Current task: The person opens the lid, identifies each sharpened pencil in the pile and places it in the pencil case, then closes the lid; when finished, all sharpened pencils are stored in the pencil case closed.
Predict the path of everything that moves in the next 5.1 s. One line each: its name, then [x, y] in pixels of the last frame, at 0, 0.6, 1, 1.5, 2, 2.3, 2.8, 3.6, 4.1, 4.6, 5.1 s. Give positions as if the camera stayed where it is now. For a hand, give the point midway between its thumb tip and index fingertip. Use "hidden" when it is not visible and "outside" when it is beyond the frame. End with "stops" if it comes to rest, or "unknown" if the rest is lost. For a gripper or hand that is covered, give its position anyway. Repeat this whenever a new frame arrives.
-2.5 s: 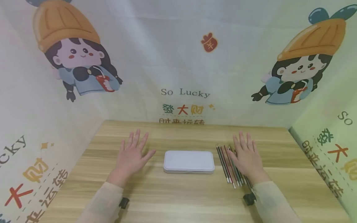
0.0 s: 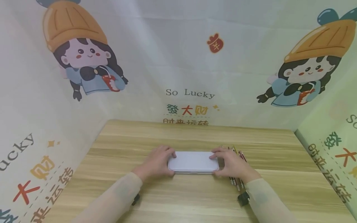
white pencil case: [194, 162] [193, 163] [194, 162] [193, 162] [193, 162] [192, 160] [193, 157] [193, 153] stops
left hand: [171, 161] [171, 161] [172, 160] [171, 160] [171, 157] [170, 155] [169, 152] [170, 154] [170, 158] stops
right hand: [205, 161] [205, 161] [206, 160] [205, 160] [205, 154] [206, 147] [209, 139] stops

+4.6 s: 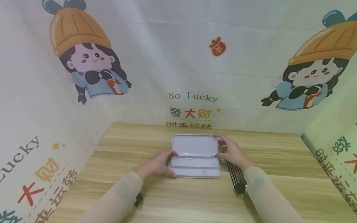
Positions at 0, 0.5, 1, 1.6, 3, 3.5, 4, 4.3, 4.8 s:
red pencil: hidden hidden hidden [257, 176] [261, 176] [261, 168] [250, 166] [235, 164] [220, 162]
right hand: [208, 142] [209, 141] [221, 144] [236, 153] [243, 163] [242, 159] [228, 159] [220, 159] [206, 158]

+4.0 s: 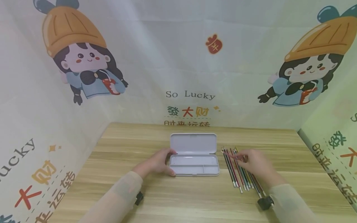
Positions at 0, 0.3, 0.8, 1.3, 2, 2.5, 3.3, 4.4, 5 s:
red pencil: [248, 163] [234, 161] [218, 160] [208, 160] [195, 159] stops
right hand: [227, 156] [218, 157] [205, 156] [195, 156] [184, 157] [185, 158] [205, 156] [235, 160] [238, 162]

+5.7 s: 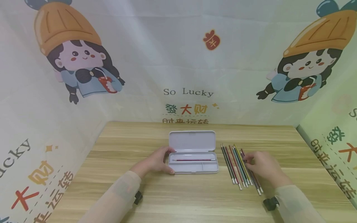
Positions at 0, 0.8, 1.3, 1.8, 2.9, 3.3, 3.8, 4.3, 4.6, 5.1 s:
silver striped pencil: [250, 172] [250, 171] [249, 170] [245, 165] [216, 159] [204, 157] [195, 156] [194, 157] stops
right hand: [236, 159] [235, 158] [235, 156] [230, 154] [205, 154] [194, 153] [184, 154] [182, 155] [184, 154] [196, 156]

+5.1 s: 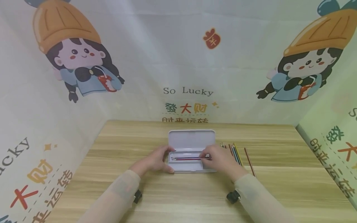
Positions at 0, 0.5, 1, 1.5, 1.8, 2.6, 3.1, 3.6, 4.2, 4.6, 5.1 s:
dark blue pencil: hidden hidden [240, 165] [240, 165] [240, 165] [240, 165] [243, 164] [233, 160] [217, 160] [207, 157] [195, 157]
yellow pencil: [241, 164] [241, 164] [241, 164] [241, 164] [245, 164] [249, 164] stops
right hand: [195, 156] [216, 155] [224, 156] [230, 157] [230, 157] [230, 156] [230, 154] [222, 155] [208, 157] [199, 153] [189, 153]

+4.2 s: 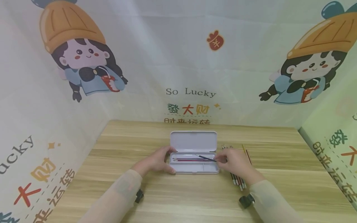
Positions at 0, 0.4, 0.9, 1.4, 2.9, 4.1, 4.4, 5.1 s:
dark blue pencil: [219, 162] [209, 159] [197, 158] stops
right hand: [209, 158] [201, 154] [191, 154] [189, 154] [228, 156] stops

